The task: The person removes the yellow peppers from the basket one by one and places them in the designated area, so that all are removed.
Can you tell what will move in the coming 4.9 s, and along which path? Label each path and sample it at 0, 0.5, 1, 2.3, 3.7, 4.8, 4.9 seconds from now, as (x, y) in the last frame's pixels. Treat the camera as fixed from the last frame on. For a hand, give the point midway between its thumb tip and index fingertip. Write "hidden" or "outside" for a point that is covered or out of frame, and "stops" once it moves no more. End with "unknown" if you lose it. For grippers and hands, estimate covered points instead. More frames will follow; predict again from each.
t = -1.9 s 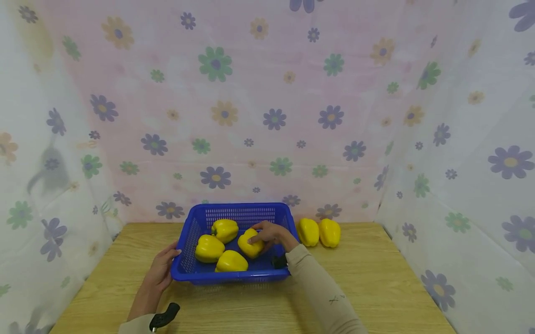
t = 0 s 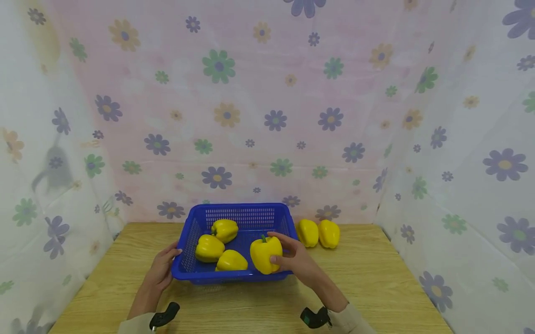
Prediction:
yellow bell pepper: (267, 254) (290, 270) (318, 279) (353, 249) (349, 234) stops
right hand: (274, 246) (299, 261) (328, 270) (363, 243) (359, 229) (367, 226) (363, 224)

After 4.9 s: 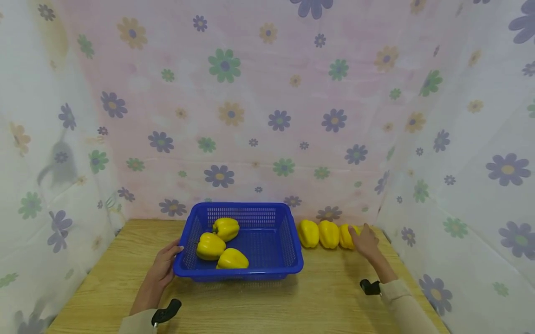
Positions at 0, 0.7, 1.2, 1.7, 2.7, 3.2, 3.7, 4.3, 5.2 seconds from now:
yellow bell pepper: (232, 260) (232, 260) (232, 260) (232, 260) (232, 260) (232, 260) (233, 261) (237, 255) (242, 252)
right hand: (364, 226) (323, 234) (286, 259) (265, 244) (244, 239) (238, 254) (238, 258) (239, 246) (244, 247)

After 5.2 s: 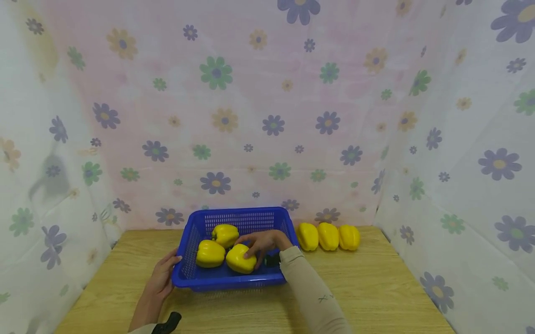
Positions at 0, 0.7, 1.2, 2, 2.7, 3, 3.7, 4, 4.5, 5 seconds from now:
yellow bell pepper: (241, 259) (243, 259) (245, 249) (252, 249) (286, 264) (302, 266) (319, 267) (318, 267) (316, 264) (315, 261)
right hand: (243, 253) (242, 254) (243, 243) (260, 239) (298, 256) (315, 259) (329, 259) (329, 259) (325, 256) (324, 254)

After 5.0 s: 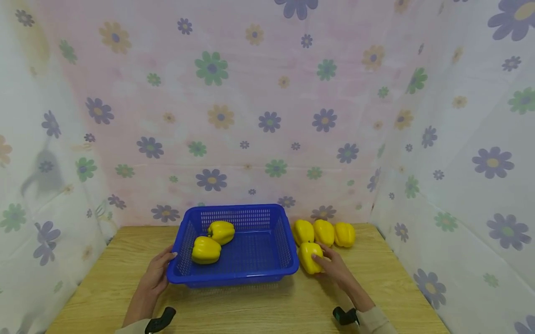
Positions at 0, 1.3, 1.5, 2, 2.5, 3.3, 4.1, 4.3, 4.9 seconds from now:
right hand: (320, 251) (310, 243) (298, 237) (272, 230) (254, 221) (240, 225) (231, 230) stops

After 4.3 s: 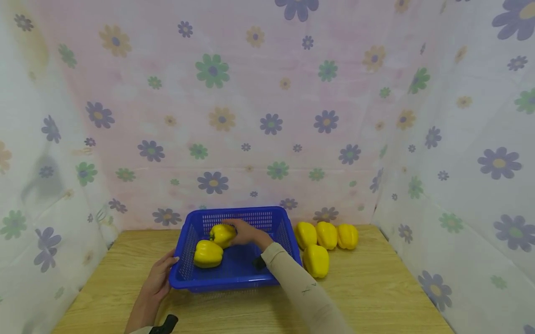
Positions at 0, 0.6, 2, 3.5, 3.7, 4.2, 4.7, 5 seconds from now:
yellow bell pepper: (223, 235) (228, 240) (240, 245) (245, 232) (247, 235) (257, 243) (273, 246) (281, 263)
right hand: (229, 234) (232, 231) (242, 243) (248, 226) (250, 229) (262, 235) (282, 239) (291, 254)

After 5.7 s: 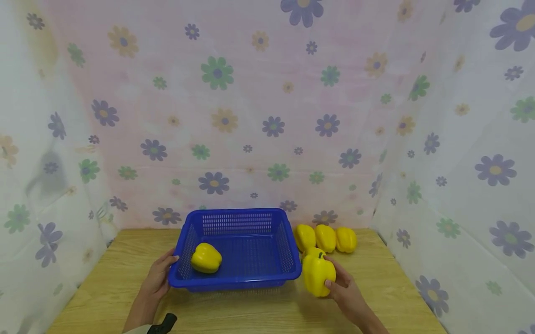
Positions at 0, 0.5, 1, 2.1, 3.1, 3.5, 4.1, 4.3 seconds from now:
yellow bell pepper: (318, 276) (339, 273) (346, 275) (338, 263) stops
right hand: (330, 269) (350, 265) (355, 268) (346, 258) (347, 254) (355, 243) (329, 244) (312, 249)

